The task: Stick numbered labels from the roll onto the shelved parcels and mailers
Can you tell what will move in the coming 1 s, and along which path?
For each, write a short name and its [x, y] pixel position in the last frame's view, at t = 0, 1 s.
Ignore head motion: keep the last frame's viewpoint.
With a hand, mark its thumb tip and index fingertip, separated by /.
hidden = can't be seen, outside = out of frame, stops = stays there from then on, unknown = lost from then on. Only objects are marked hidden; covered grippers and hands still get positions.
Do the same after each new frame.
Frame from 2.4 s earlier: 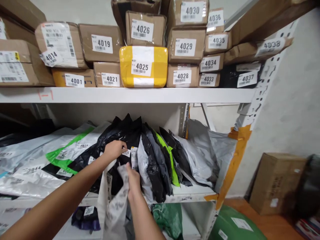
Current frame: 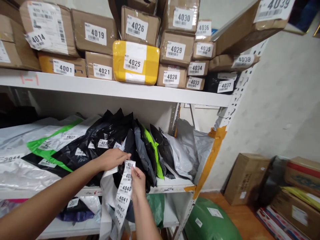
strip of numbered white labels: [125, 191] [137, 191]
right hand: [131, 165]/[129, 165] [146, 164]/[144, 165]

